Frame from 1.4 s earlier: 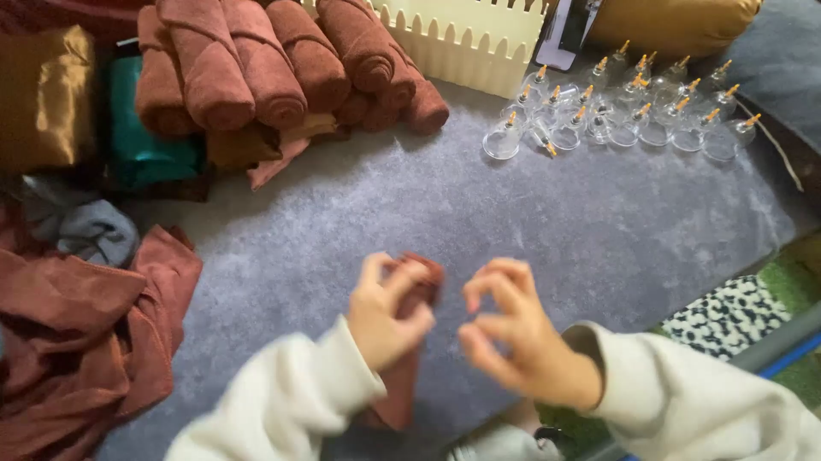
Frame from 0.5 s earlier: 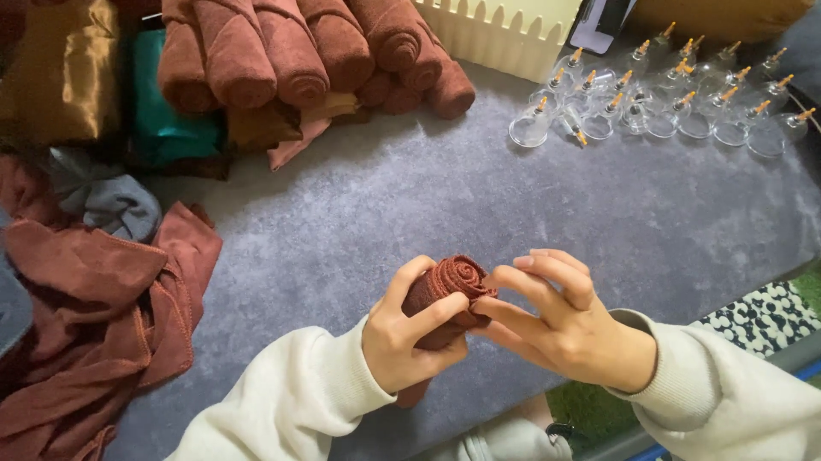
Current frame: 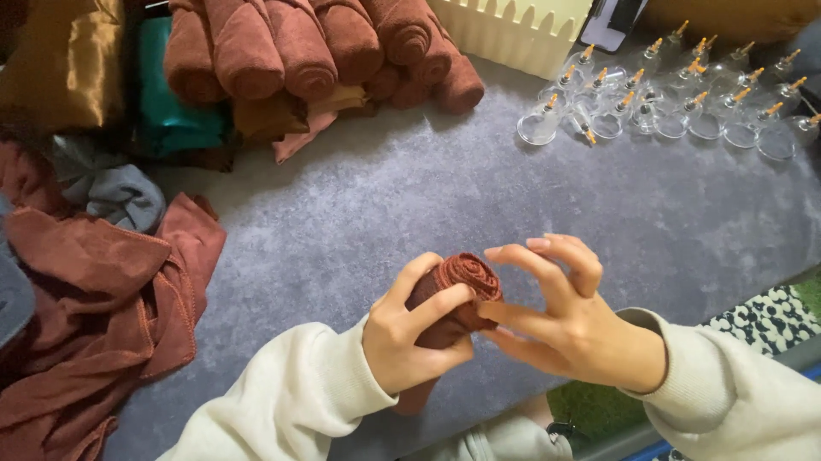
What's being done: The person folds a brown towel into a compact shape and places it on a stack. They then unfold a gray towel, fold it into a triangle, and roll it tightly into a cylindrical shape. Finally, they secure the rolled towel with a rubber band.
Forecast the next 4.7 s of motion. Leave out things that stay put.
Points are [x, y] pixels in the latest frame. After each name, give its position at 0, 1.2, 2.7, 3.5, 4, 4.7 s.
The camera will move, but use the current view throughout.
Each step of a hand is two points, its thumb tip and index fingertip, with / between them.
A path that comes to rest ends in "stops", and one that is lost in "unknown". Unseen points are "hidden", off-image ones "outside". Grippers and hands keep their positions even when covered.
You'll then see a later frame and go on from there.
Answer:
rolled brown towel: [444, 320] [435, 374] [421, 318] [394, 254] [392, 232] [383, 242]
left hand: [461, 327]/[467, 295] [492, 345]/[473, 262] [383, 247]/[396, 198] [326, 187]/[318, 159] [383, 206]/[367, 182] [341, 175]/[334, 166]
right hand: [482, 322]/[485, 312] [468, 326]/[476, 333] [517, 262]/[429, 221] [447, 286]/[439, 233] [433, 285]/[442, 229] [421, 305]/[417, 279]

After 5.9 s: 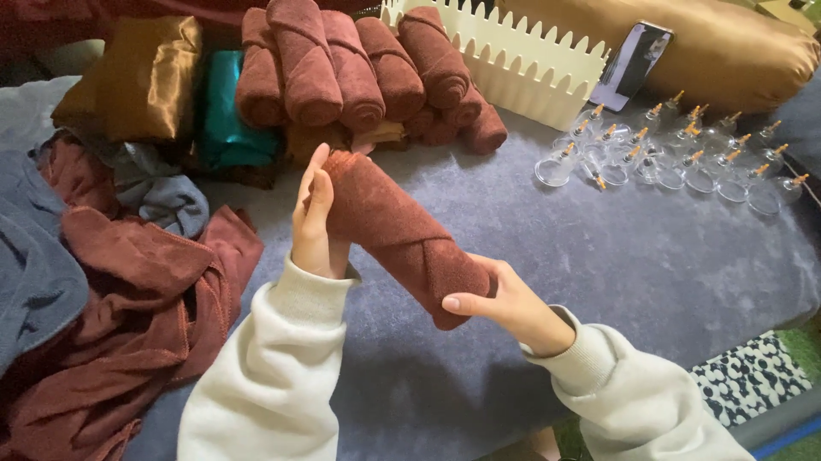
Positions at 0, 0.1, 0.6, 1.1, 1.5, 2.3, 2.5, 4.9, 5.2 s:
rolled brown towel: [403, 238] [395, 234] [373, 233] [372, 228] [368, 208] [404, 18] [390, 21] [424, 39] [424, 39]
gray towel: [31, 262] [31, 262] [31, 262] [31, 262] [31, 262] [31, 262] [31, 262] outside [330, 433]
left hand: [319, 170]/[325, 146] [330, 167]/[343, 146] [319, 161]/[328, 163] [282, 162]/[337, 153] [263, 153]/[314, 140] [263, 182]/[268, 167] [263, 177]/[283, 173] outside [385, 440]/[371, 408]
right hand: [438, 304]/[433, 274] [437, 298]/[431, 274] [419, 300]/[414, 273] [415, 293]/[408, 268] [417, 257]/[409, 252] [413, 6]/[421, 11] [405, 11]/[422, 36] outside/[241, 417] outside/[340, 420]

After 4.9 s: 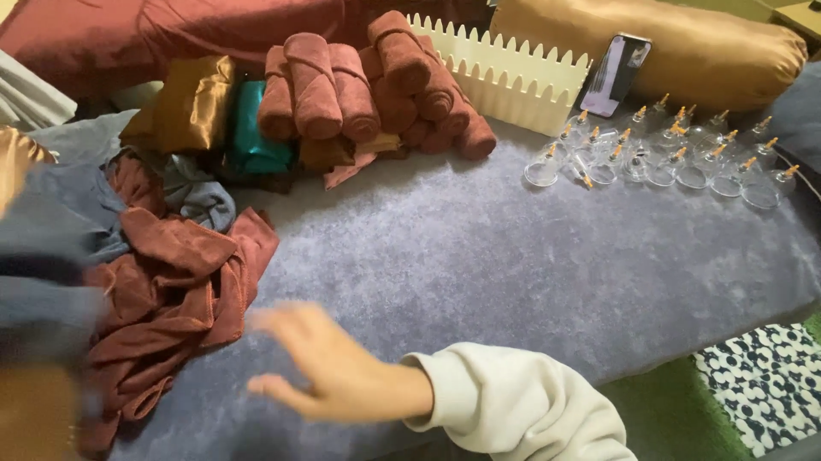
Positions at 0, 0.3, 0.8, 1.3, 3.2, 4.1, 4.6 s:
gray towel: [45, 288] [316, 350] [404, 314] [393, 304] [584, 213] [478, 318] [488, 182]
left hand: [56, 325]/[43, 311] [356, 353]/[344, 323] [321, 335]/[339, 274] [310, 398]/[324, 347] [373, 136]/[372, 139] [207, 398]/[231, 381] [120, 184]/[147, 169]
right hand: [256, 389]/[249, 327] [334, 370]/[323, 337] [491, 272]/[457, 247] [508, 237]/[487, 206] unknown

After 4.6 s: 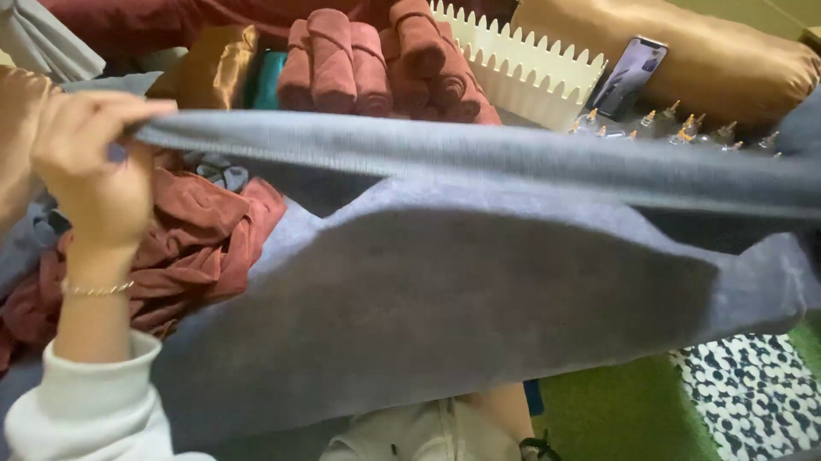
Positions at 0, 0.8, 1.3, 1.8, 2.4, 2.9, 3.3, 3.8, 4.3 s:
gray towel: [488, 160] [493, 305] [518, 292] [519, 289] [514, 272] [516, 280] [500, 296] stops
left hand: [147, 121]/[172, 110] [252, 347]/[256, 351] [376, 265]/[384, 264] [360, 210]/[354, 186] [352, 210]/[344, 197] [317, 194]/[324, 188] [323, 192]/[332, 183] [324, 189]/[315, 192] [317, 191]/[309, 194]

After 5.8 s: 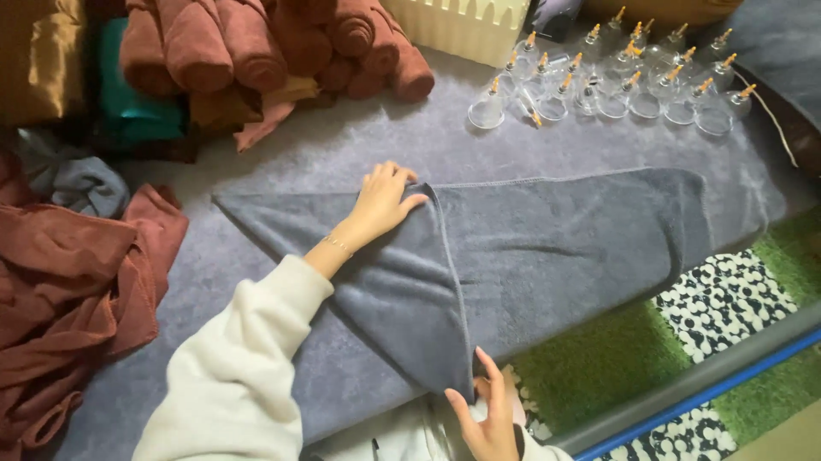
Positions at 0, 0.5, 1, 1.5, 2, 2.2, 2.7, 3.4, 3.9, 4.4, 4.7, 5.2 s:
gray towel: [475, 262] [482, 266] [483, 265] [484, 265] [481, 271] [480, 269] [489, 260] [472, 238] [455, 228] stops
left hand: [424, 197]/[414, 180] [425, 191]/[408, 186] [463, 312]/[465, 265] [465, 376]/[480, 366] [459, 384]/[463, 372] [458, 383]/[455, 378] [440, 313]/[459, 298] [419, 205]/[409, 220] [428, 210]/[425, 217] stops
right hand: [451, 392]/[478, 350] [449, 407]/[447, 387] [462, 401]/[458, 379] [508, 392]/[507, 364] [614, 328]/[632, 323] [646, 336]/[655, 320] [755, 271]/[759, 260] [667, 63]/[689, 83] [564, 29]/[594, 27] [556, 39]/[595, 21] [560, 41]/[597, 20] outside

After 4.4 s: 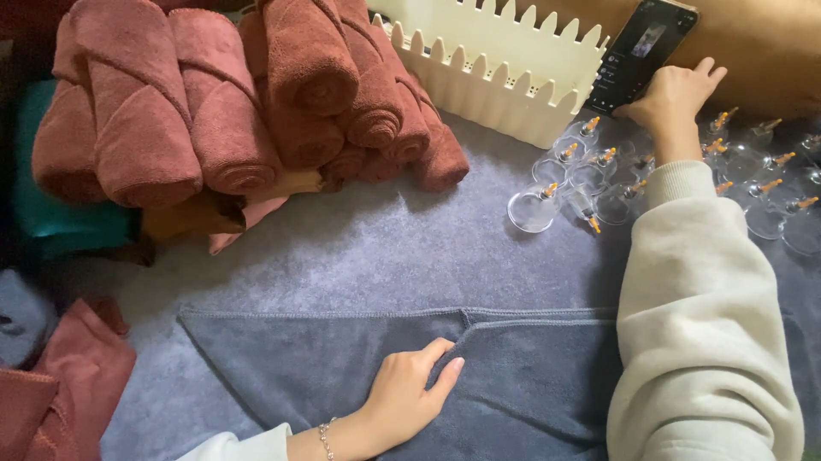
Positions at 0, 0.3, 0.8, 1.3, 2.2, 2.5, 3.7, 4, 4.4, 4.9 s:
gray towel: [488, 384] [486, 384] [488, 382] [488, 382] [486, 383] [486, 384] [491, 384] [490, 385] [493, 391] [528, 397]
right hand: [607, 113]/[655, 96] [613, 116]/[658, 95] [665, 44]/[670, 75] [687, 18]/[677, 53] [669, 46]/[678, 61] [647, 67]/[659, 74] [602, 108]/[643, 101] [603, 101]/[649, 102] [650, 105]/[683, 137] [801, 332]/[817, 322]

